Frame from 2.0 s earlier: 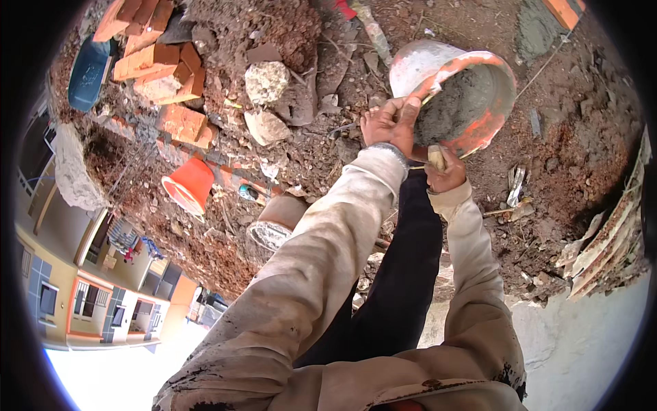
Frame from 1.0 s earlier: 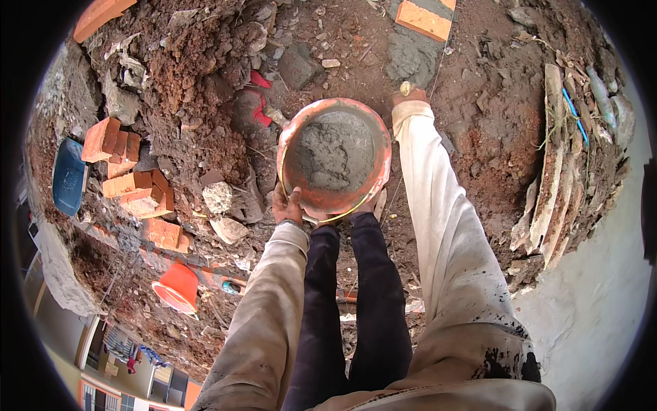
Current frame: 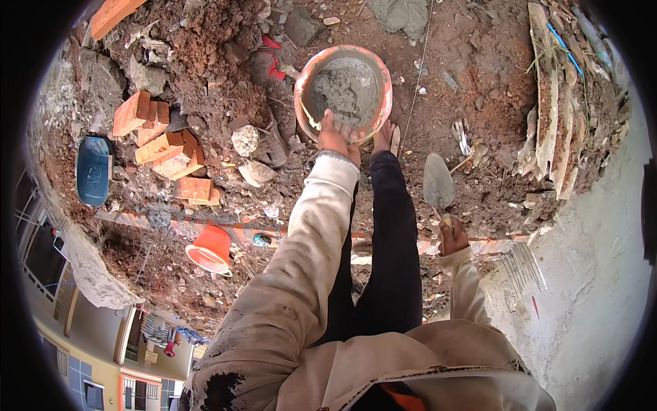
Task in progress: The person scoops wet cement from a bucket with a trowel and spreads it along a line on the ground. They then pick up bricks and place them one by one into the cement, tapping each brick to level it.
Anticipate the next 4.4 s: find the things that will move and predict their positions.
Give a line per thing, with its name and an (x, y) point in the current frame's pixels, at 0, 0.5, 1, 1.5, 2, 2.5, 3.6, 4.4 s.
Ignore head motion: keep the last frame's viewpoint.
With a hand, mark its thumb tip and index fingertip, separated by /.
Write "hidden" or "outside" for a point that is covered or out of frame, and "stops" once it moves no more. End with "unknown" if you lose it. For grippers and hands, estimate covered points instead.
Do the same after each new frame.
orange cement bucket with yellow handle: (343, 95) (348, 116) (363, 122) (365, 120) (367, 114) (352, 110) (369, 134) (354, 175)
trowel with wooden handle: (439, 193) (424, 166) (391, 110) (381, 136) (375, 146) (421, 99) (398, 141) (379, 204)
left hand: (325, 117)/(334, 131) (361, 121)/(359, 129) (292, 109)/(290, 104) (322, 120)/(320, 113) (325, 123)/(325, 115) (296, 123)/(302, 125) (359, 150)/(354, 148) (326, 211)/(319, 213)
right hand: (444, 222)/(443, 217) (434, 202)/(439, 183) (395, 123)/(387, 104) (387, 150)/(381, 132) (382, 164)/(374, 141) (417, 127)/(424, 105) (404, 155)/(402, 139) (407, 228)/(398, 204)

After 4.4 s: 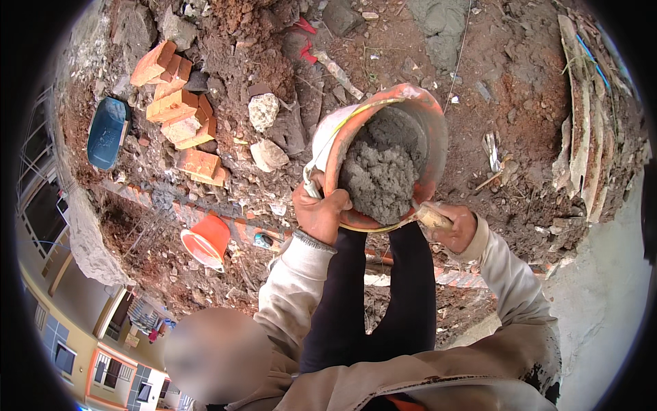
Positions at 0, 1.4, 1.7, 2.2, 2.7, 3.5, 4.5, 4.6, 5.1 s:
orange cement bucket with yellow handle: (380, 156) (374, 155) (405, 154) (366, 153) (324, 201) (339, 178) (345, 183) (364, 183) (440, 200)
trowel with wooden handle: (402, 201) (449, 163) (397, 199) (380, 209) (447, 170) (478, 162) (413, 181) (422, 172) (430, 201)
left hand: (341, 196)/(332, 196) (346, 209)/(344, 208) (338, 252)/(333, 252) (298, 209)/(288, 212) (282, 241)/(274, 244) (289, 228)/(281, 229) (317, 209)/(311, 214) (334, 205)/(328, 207) (374, 307)/(354, 325)
right hand: (433, 233)/(424, 204) (451, 206)/(449, 182) (409, 228)/(404, 196) (416, 245)/(404, 212) (463, 230)/(467, 201) (474, 204)/(477, 178) (434, 229)/(438, 199) (428, 205)/(428, 180) (432, 218)/(429, 188)

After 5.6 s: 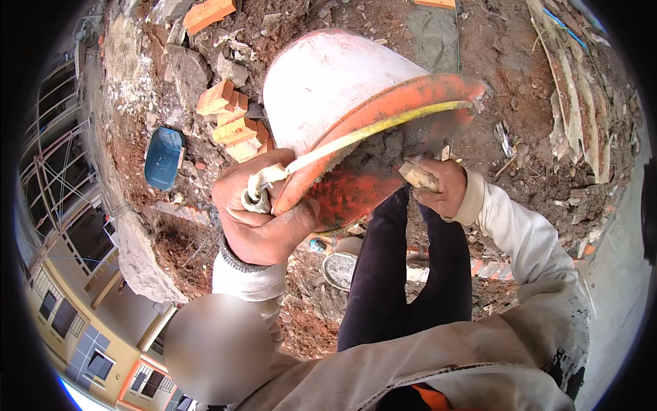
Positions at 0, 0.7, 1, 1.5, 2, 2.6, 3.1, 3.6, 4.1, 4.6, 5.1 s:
orange cement bucket with yellow handle: (364, 123) (350, 166) (360, 184) (383, 180) hidden hidden (280, 377) (329, 230) (377, 204) (365, 165) (537, 281)
trowel with wooden handle: (406, 167) (438, 148) (450, 113) (410, 169) (427, 236) (371, 408) (359, 389) (448, 172) (420, 192) (386, 176) (486, 202)
left hand: (305, 195)/(294, 184) (322, 201)/(316, 205) (331, 215)/(323, 218) (334, 214)/(326, 221) unknown
right hand: (421, 195)/(408, 164) (438, 180)/(443, 158) (441, 149)/(452, 139) (435, 209)/(436, 179) (427, 311)/(456, 244) outside/(390, 405) outside/(390, 389) (441, 193)/(450, 183) (435, 235)/(435, 206) (423, 201)/(416, 161) (490, 235)/(491, 193)

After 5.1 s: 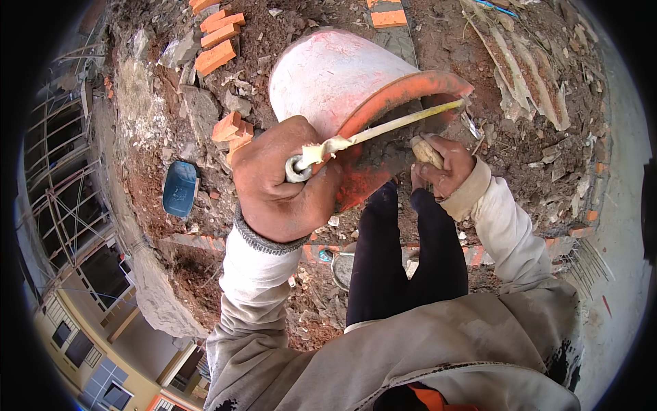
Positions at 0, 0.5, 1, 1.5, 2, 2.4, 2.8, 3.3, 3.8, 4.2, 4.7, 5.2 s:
orange cement bucket with yellow handle: (364, 113) (305, 145) (317, 161) (334, 189) (353, 163) (261, 134) (60, 232) hidden (247, 185) (278, 243) (287, 200) (278, 173)
trowel with wooden handle: (416, 146) (339, 173) (352, 195) (426, 141) (376, 186) (345, 180) (389, 41) (205, 269) (294, 242) (404, 113) (381, 177) (306, 219)
left hand: (312, 158)/(306, 162) (243, 241)/(220, 170) (278, 210)/(268, 205) (300, 219)/(292, 219) (332, 193)/(332, 180) (225, 195)/(217, 167) (99, 277)/(93, 278) (98, 385)/(73, 368) (211, 234)/(197, 232) (255, 269)/(245, 272) (268, 233)/(260, 237) (218, 216)/(210, 211)
right hand: (425, 167)/(420, 141) (376, 218)/(353, 192) (392, 236)/(374, 212) (410, 168)/(419, 162) (387, 213)/(381, 186) (375, 210)/(352, 163) (395, 162)/(399, 74) (302, 365)/(268, 271) (367, 327)/(341, 269) (398, 145)/(411, 126) (410, 229)/(408, 197) (367, 248)/(343, 237)

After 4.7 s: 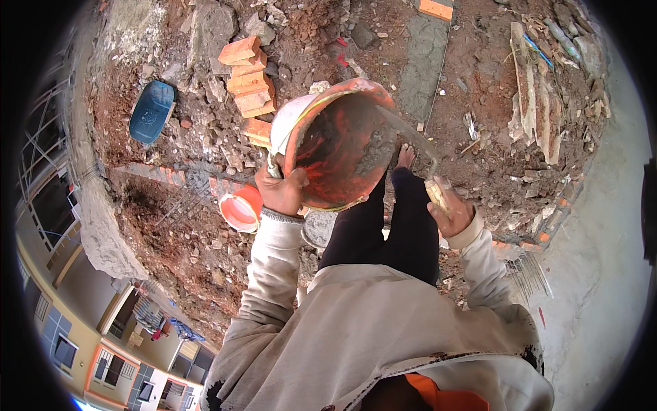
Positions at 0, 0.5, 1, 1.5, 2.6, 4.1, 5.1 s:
orange cement bucket with yellow handle: (335, 144) (366, 104) (317, 82) (334, 27) (373, 19) (352, 234) (229, 253)
trowel with wooden handle: (421, 149) (368, 169) (459, 116) (384, 97) (375, 192) hidden (507, 152)
left hand: (300, 173)/(293, 177) (292, 142)/(285, 134) (248, 151)/(230, 149) (204, 220)/(190, 214) (225, 234)/(182, 225) (342, 287)/(351, 289) (350, 254)/(346, 252)
right hand: (435, 201)/(440, 174) (426, 210)/(394, 195) (455, 144)/(469, 116) (402, 150)/(378, 87) (462, 263)/(398, 202) (496, 127)/(495, 123) (505, 167)/(503, 159)

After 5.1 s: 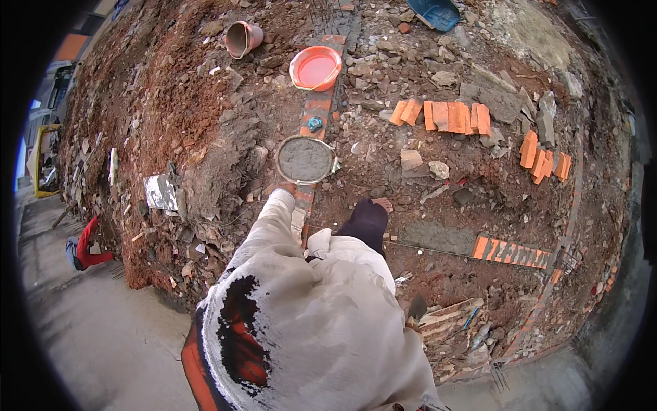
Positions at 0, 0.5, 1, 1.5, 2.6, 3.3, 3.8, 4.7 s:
trowel with wooden handle: (416, 311) (390, 302) (400, 286) (391, 286) hidden (556, 210) (567, 188) (446, 320)
pair of orange bricks: (560, 165) (560, 165) (560, 165) (560, 165) (560, 165) (558, 170) (557, 169) (551, 193)
single orange brick: (567, 167) (567, 167) (567, 167) (567, 167) (567, 167) (567, 167) (566, 183) (456, 299)
left hand: (294, 193)/(292, 188) (331, 161)/(331, 153) (434, 135)/(427, 124) (501, 144)/(498, 135) (562, 177)/(571, 168) (558, 175)/(569, 177) (554, 166)/(569, 169) (565, 200)/(558, 193)
right hand: (406, 313)/(408, 310) (375, 311)/(378, 309) (384, 297)/(387, 297) (377, 294)/(376, 295) (493, 253)/(492, 258) (547, 209)/(545, 211) (560, 192)/(565, 193) (447, 295)/(438, 308)

